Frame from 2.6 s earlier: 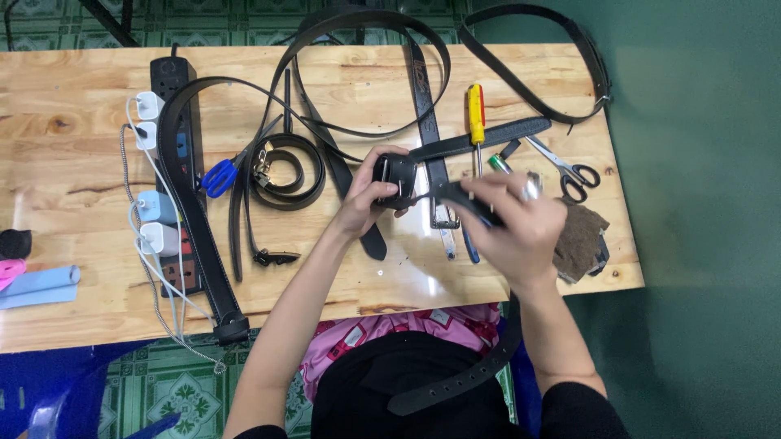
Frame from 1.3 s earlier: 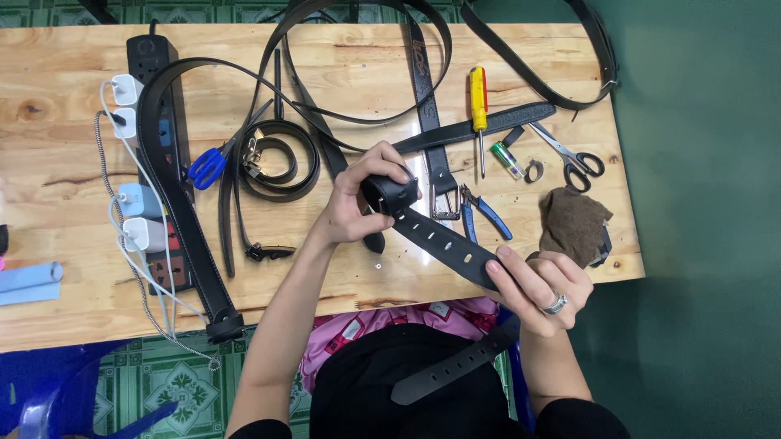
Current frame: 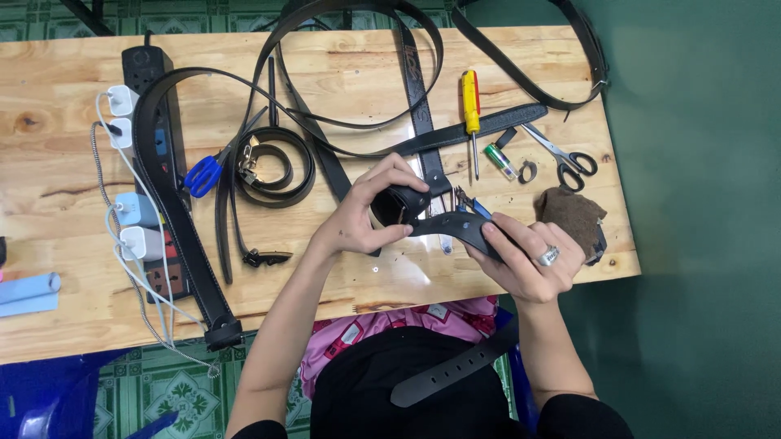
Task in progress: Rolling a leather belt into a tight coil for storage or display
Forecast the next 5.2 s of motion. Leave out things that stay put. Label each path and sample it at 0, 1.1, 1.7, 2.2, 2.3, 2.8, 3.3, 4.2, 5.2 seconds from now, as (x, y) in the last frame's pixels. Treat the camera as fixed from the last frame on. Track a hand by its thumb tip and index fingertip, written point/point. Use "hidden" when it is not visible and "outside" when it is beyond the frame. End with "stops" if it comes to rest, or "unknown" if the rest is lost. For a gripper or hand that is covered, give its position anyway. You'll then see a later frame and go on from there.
black leather belt with punched holes: (409, 211) (396, 193) (361, 168) (358, 171) (357, 166) (369, 174) (377, 211) (373, 226) (468, 264)
left hand: (416, 228)/(426, 189) (396, 223)/(405, 175) (324, 168)/(358, 127) (320, 150)/(351, 151) (325, 148)/(348, 141) (396, 185)/(376, 143) (398, 216)/(368, 202) (311, 188)/(352, 190) (361, 385)/(371, 368)
right hand: (466, 234)/(481, 226) (424, 149)/(438, 140) (394, 171)/(382, 138) (379, 177)/(369, 151) (379, 177)/(369, 159) (381, 171)/(370, 162) (404, 213)/(406, 221) (393, 263)/(397, 219) (460, 288)/(492, 233)

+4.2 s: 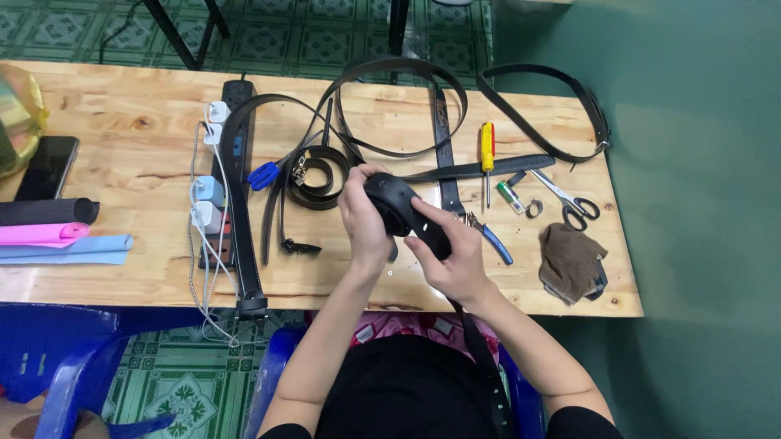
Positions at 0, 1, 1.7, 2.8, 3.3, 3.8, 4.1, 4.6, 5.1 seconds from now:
black leather belt with punched holes: (397, 205) (472, 259) (516, 246) (525, 251) (520, 248) (529, 243) (529, 240) (491, 235) (434, 217)
left hand: (355, 171)/(384, 177) (367, 353)/(377, 347) (222, 304)/(216, 290) (245, 317)/(209, 298) (231, 335)/(195, 328) (241, 314)/(221, 303) (230, 292)/(211, 280) (156, 332)/(143, 334) (429, 237)/(424, 186)
right hand: (408, 236)/(416, 199) (463, 278)/(494, 234) (518, 264)/(534, 224) (526, 264)/(541, 226) (521, 262)/(535, 224) (528, 255)/(544, 217) (530, 250)/(546, 211) (494, 242)/(480, 197) (451, 227)/(448, 155)

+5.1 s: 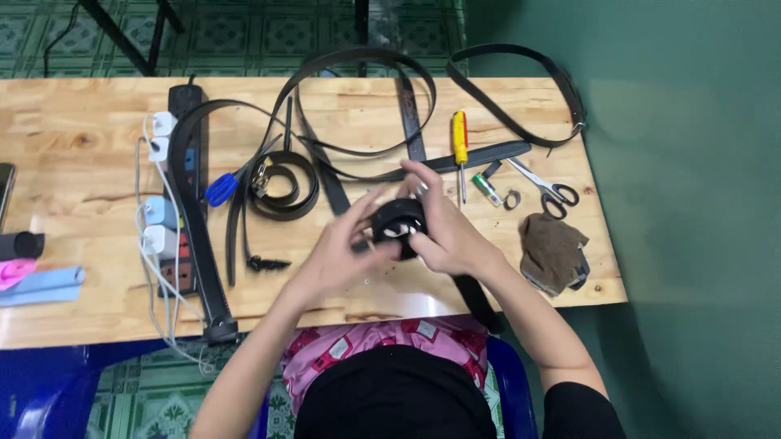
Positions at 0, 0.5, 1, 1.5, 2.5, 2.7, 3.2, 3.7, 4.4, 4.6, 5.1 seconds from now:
black leather belt with punched holes: (400, 227) (387, 147) (387, 161) (386, 163) (380, 157) (376, 160) (369, 158) (368, 156) (387, 164) stops
left hand: (396, 250)/(387, 194) (378, 141)/(375, 135) (401, 172)/(374, 152) (395, 170)/(376, 133) (407, 170)/(363, 125) (395, 165)/(359, 127) (385, 162)/(351, 128) (384, 157)/(349, 123) (411, 167)/(386, 172) (407, 167)/(384, 176) (401, 165)/(380, 178)
right hand: (418, 236)/(408, 161) (408, 170)/(411, 136) (418, 176)/(412, 144) (440, 163)/(426, 148) (427, 169)/(414, 156) (432, 169)/(417, 157) (427, 172)/(413, 161) (423, 178)/(407, 164) (426, 162)/(419, 147) (431, 158)/(423, 150) (415, 170)/(405, 157)

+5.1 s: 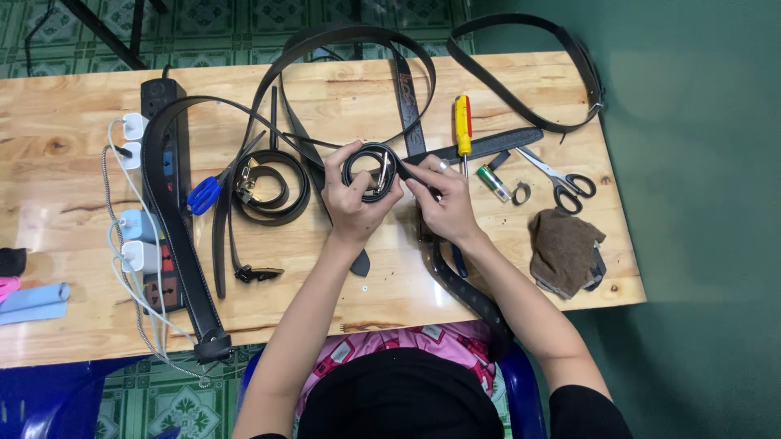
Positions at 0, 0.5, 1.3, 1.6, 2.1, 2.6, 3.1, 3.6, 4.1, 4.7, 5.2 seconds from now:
black leather belt with punched holes: (371, 172) (372, 176) (403, 163) (395, 173) (370, 241) (369, 297) (347, 300) (390, 275) (379, 265) (367, 243) (364, 250)
left hand: (393, 171)/(369, 188) (393, 175)/(374, 190) (421, 225)/(390, 149) (404, 207)/(383, 134) (389, 267)/(377, 222) (381, 299)/(374, 243) (314, 304)/(370, 262) (380, 321)/(347, 235) (415, 298)/(400, 218) (415, 252)/(376, 206) (411, 247)/(372, 212)
right hand: (410, 174)/(398, 162) (410, 184)/(397, 168) (409, 184)/(423, 145) (414, 191)/(410, 164) (392, 244)/(381, 240) (404, 326)/(404, 310) (357, 371)/(386, 357) (401, 306)/(439, 266) (394, 285)/(397, 250) (410, 251)/(400, 231) (408, 260)/(402, 245)

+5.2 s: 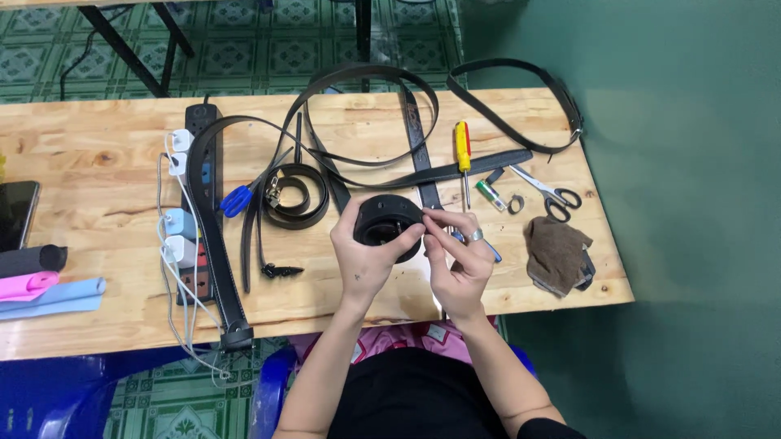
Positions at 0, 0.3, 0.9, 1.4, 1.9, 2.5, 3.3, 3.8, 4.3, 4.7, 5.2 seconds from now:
black leather belt with punched holes: (389, 227) (386, 229) (407, 226) (411, 233) (404, 246) (406, 233) (437, 207) (415, 190) (403, 179) (408, 168) (397, 179)
left hand: (427, 226)/(394, 199) (416, 218)/(389, 207) (371, 235)/(385, 214) (398, 255)/(383, 208) (432, 276)/(415, 221) (380, 219)/(400, 209) (427, 220)/(408, 175) (408, 187)/(402, 170) (391, 171)/(390, 160) (424, 197)/(374, 136) (421, 190)/(402, 157)
right hand: (426, 231)/(422, 217) (418, 236)/(420, 222) (421, 252)/(448, 225) (423, 257)/(442, 222) (417, 265)/(428, 238) (426, 252)/(449, 224) (446, 194)/(433, 180) (412, 193)/(426, 163) (396, 202)/(424, 155) (405, 190)/(424, 156) (404, 191)/(408, 169)

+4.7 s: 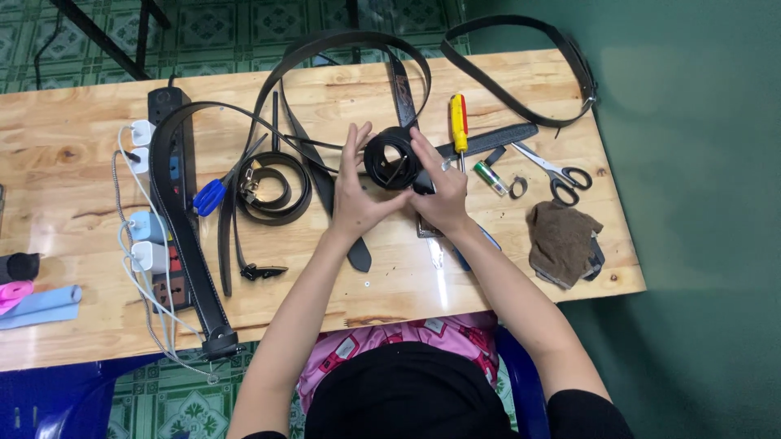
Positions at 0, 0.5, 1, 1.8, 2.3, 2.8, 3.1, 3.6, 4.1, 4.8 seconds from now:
black leather belt with punched holes: (393, 159) (380, 172) (364, 169) (364, 185) (362, 186) (360, 186) (374, 198) (387, 205) (390, 194) (382, 195)
left hand: (412, 191)/(351, 124) (408, 182)/(384, 147) (356, 154)/(360, 135) (341, 164)/(364, 141) (334, 166)/(362, 148) (323, 155)/(360, 151) (346, 161)/(378, 161) (366, 169)/(387, 172) (352, 174)/(389, 156) (346, 174)/(378, 163)
right hand: (391, 183)/(410, 144) (390, 185)/(391, 161) (378, 201)/(402, 159) (381, 211)/(389, 168) (381, 212)/(388, 169) (378, 213)/(386, 169) (356, 234)/(382, 156) (362, 228)/(389, 169) (372, 215)/(394, 164) (365, 229)/(381, 163)

